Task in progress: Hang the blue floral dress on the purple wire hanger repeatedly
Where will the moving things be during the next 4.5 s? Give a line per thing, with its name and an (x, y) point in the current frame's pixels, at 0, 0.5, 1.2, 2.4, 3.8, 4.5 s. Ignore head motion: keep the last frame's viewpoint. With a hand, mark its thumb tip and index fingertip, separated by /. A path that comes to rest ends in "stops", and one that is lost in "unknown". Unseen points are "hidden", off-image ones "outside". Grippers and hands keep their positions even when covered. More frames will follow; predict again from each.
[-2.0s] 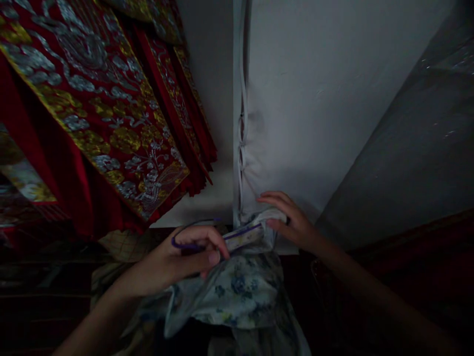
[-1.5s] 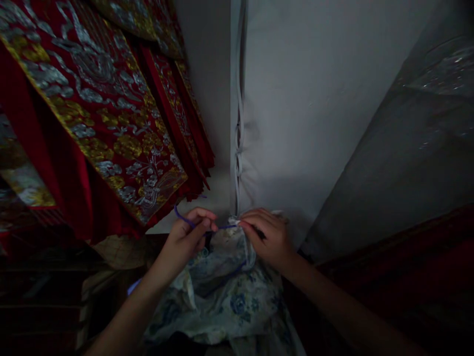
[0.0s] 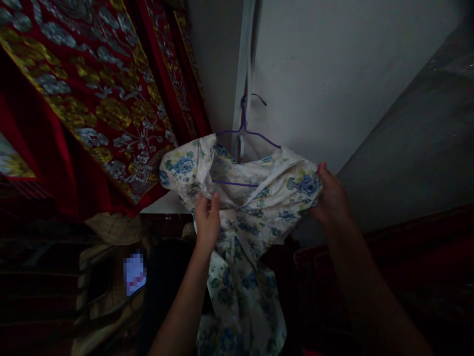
blue floral dress: (241, 227) (222, 225) (234, 226) (248, 228) (247, 235) (240, 237)
left hand: (219, 197)/(219, 198) (221, 225)/(223, 238) (229, 241)/(234, 243) (238, 244)/(240, 253) (240, 184)/(243, 176) (233, 212)/(233, 204)

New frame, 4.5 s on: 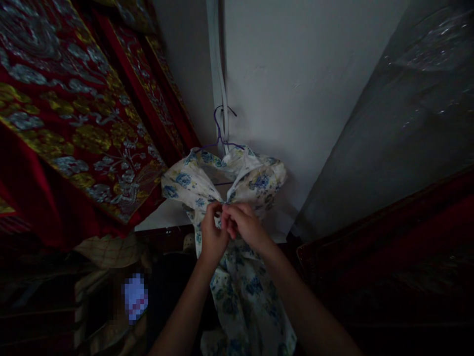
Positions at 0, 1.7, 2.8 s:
blue floral dress: (233, 242) (230, 244) (242, 287)
left hand: (226, 218)/(224, 210) (196, 239)/(195, 237) (214, 224)/(234, 222)
right hand: (223, 205)/(223, 226) (221, 252)/(230, 280) (215, 267)/(217, 255)

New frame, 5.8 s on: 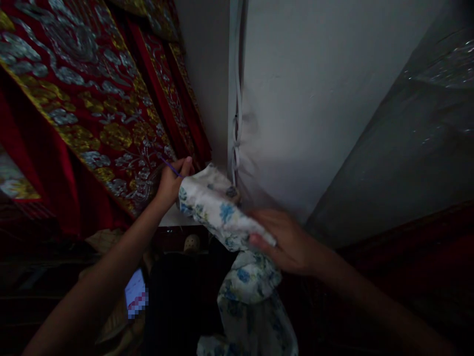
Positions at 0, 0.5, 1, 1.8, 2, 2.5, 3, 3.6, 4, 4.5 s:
blue floral dress: (237, 247) (183, 285) (243, 234) (240, 244) (240, 243) (232, 243) (248, 242) (245, 243) (240, 245) (242, 248)
purple wire hanger: (178, 174) (182, 184) (269, 148) (248, 166) stops
left hand: (193, 159)/(194, 173) (204, 148)/(225, 172) unknown
right hand: (250, 231)/(231, 219) (259, 203)/(252, 185) (323, 168)/(318, 176) (301, 235)/(297, 236) (256, 247)/(253, 252) (238, 254)/(242, 273) (243, 225)/(243, 240) (253, 178)/(252, 194) (242, 204)/(241, 217) (226, 258)/(232, 276)

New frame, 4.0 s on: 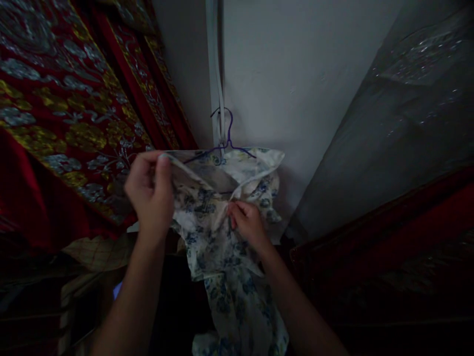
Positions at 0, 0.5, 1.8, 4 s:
blue floral dress: (226, 242) (231, 246) (221, 267) (254, 227)
purple wire hanger: (228, 153) (228, 153) (228, 153) (253, 123)
left hand: (163, 160)/(167, 164) (183, 242)/(180, 241) (188, 264)/(186, 264) (198, 149)/(201, 137)
right hand: (229, 202)/(228, 215) (215, 257)/(220, 274) (234, 190)/(234, 189) (353, 168)/(340, 170)

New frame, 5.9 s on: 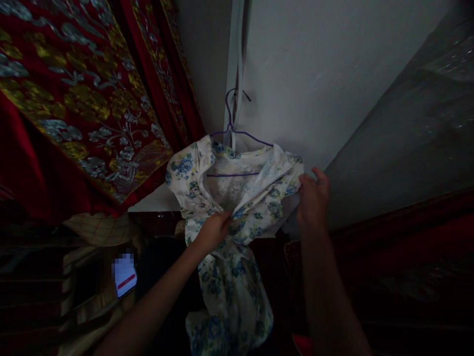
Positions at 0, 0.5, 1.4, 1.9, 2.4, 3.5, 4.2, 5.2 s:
blue floral dress: (233, 232) (229, 228) (233, 230) (233, 229) (235, 232) (228, 267) (233, 267) (230, 244)
left hand: (231, 220)/(234, 221) (232, 237)/(233, 226) (242, 160)/(234, 158) (237, 192)/(230, 189) (204, 152)/(205, 152) (195, 220)/(213, 208) (180, 236)/(184, 227) (177, 171)/(187, 159)
right hand: (303, 175)/(310, 171) (227, 235)/(229, 232) (250, 180)/(252, 168) (291, 131)/(287, 135) (318, 219)/(318, 217) unknown

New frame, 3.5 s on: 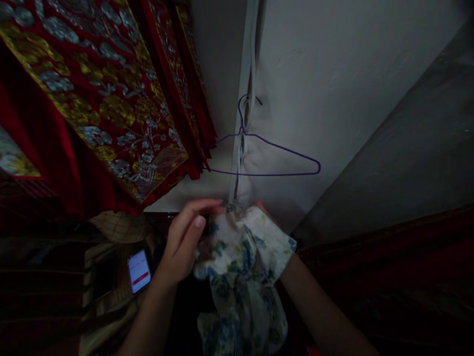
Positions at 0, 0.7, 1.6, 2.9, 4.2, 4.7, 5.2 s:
blue floral dress: (244, 267) (247, 268) (243, 246) (247, 217) (205, 265) (244, 217) (239, 225)
purple wire hanger: (248, 153) (248, 153) (248, 153) (243, 132) (217, 211) (254, 139) (254, 150)
left hand: (211, 219)/(228, 209) (193, 236)/(196, 227) (191, 173)/(200, 161) (195, 146)/(193, 157) (227, 176)/(220, 163) (220, 212)/(218, 202) (222, 240)/(214, 225)

